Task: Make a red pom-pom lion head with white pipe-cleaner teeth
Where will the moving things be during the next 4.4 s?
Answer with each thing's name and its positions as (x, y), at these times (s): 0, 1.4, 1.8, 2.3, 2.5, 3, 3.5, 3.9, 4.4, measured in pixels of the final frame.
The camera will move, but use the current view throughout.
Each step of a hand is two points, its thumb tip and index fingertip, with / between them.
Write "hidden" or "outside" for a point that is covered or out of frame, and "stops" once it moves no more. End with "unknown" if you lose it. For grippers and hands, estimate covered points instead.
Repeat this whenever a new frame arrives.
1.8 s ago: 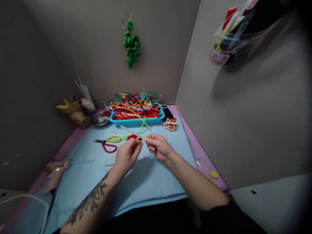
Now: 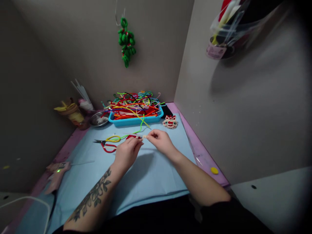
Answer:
white pipe cleaner: (144, 137) (141, 151) (143, 144) (143, 137) (142, 138) (143, 147) (143, 144) (144, 134) (142, 135)
thin translucent white rod: (141, 137) (140, 154) (144, 144) (141, 137) (138, 136) (138, 147) (143, 144) (141, 134) (139, 133)
left hand: (141, 143)/(141, 143) (138, 149)/(139, 151) (140, 147)/(140, 148) (140, 144)/(141, 141) (139, 144)/(141, 142) stops
right hand: (146, 136)/(149, 139) (148, 151)/(147, 153) (148, 142)/(147, 145) (145, 137)/(148, 139) (145, 139)/(145, 140) (147, 149)/(148, 149) (149, 143)/(148, 146) (151, 134)/(150, 137) (148, 134)/(150, 137)

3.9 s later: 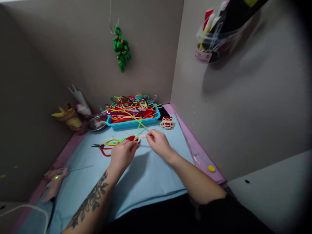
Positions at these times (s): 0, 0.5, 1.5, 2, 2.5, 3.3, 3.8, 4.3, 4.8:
white pipe cleaner: (141, 136) (139, 137) (138, 145) (138, 140) (138, 140) (139, 156) (139, 141) (139, 137) (140, 147)
thin translucent white rod: (138, 136) (136, 136) (138, 145) (134, 139) (134, 139) (135, 159) (138, 141) (137, 143) (134, 146)
left hand: (138, 144)/(137, 145) (137, 145)/(137, 146) (133, 147)/(132, 149) (134, 146)/(134, 147) (135, 145)/(136, 145) (134, 151)/(134, 155) (134, 145)/(132, 148) (136, 146)/(135, 147) (131, 145)/(133, 145)
right hand: (148, 136)/(147, 138) (144, 136)/(147, 139) (144, 144)/(144, 146) (145, 139)/(146, 142) (143, 142)/(144, 142) (146, 154)/(146, 156) (147, 140)/(146, 143) unknown

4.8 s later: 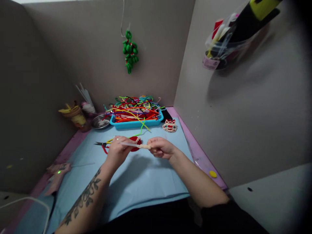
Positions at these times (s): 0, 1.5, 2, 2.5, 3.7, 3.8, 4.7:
white pipe cleaner: (144, 147) (142, 139) (141, 136) (143, 145) (143, 137) (142, 137) (138, 143)
thin translucent white rod: (138, 146) (140, 139) (139, 135) (138, 143) (144, 137) (143, 136) (137, 143)
right hand: (149, 148)/(150, 149) (149, 139)/(151, 142) (148, 139)/(150, 140) (148, 147)/(149, 147) (149, 138)/(151, 140) (148, 137)/(151, 139) (145, 143)/(144, 144)

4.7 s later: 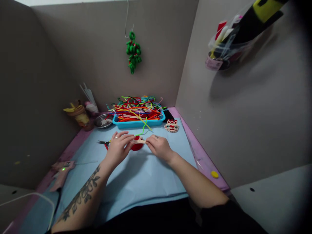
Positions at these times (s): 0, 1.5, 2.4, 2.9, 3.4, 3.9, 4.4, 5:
white pipe cleaner: (140, 142) (140, 142) (141, 142) (141, 141) (139, 151) (142, 158) (139, 153) (141, 142)
thin translucent white rod: (139, 142) (137, 142) (139, 138) (140, 138) (141, 153) (140, 158) (138, 153) (144, 144)
left hand: (133, 143)/(136, 139) (139, 144)/(136, 135) (139, 148)/(136, 152) (137, 147)/(135, 151) (136, 144)/(134, 147) (138, 151)/(136, 154) (137, 144)/(134, 149) (139, 142)/(136, 146)
right hand: (147, 143)/(146, 143) (144, 144)/(140, 142) (147, 142)/(142, 135) (146, 141)/(142, 139) (143, 153)/(140, 153) (144, 159)/(141, 162) (138, 161)/(139, 155) (143, 143)/(142, 145)

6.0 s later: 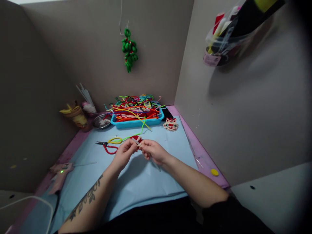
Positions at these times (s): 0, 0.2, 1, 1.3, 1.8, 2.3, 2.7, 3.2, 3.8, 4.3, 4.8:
white pipe cleaner: (139, 146) (141, 149) (139, 146) (139, 149) (142, 152) (133, 144) (131, 143) stops
thin translucent white rod: (147, 153) (151, 161) (138, 145) (138, 147) (147, 156) (134, 145) (133, 143) stops
left hand: (137, 144)/(136, 149) (137, 145)/(136, 150) (139, 145)/(137, 149) (140, 147)/(139, 146) (135, 145)/(136, 147) (125, 140)/(127, 140) (121, 138)/(122, 140) (126, 139)/(127, 141) (118, 138)/(116, 139) (126, 140)/(124, 137) (127, 141)/(126, 139)

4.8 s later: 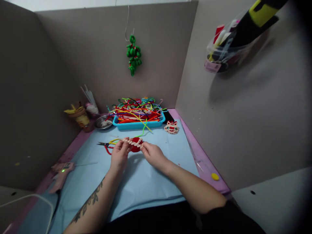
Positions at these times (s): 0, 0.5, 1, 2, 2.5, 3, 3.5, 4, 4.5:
left hand: (129, 141)/(128, 140) (120, 139)/(119, 140) (129, 143)/(128, 140) (130, 144)/(130, 142) (135, 145)/(136, 143) (135, 147)/(135, 144) (127, 143)/(127, 141) (131, 144)/(131, 143) (129, 142)/(128, 141)

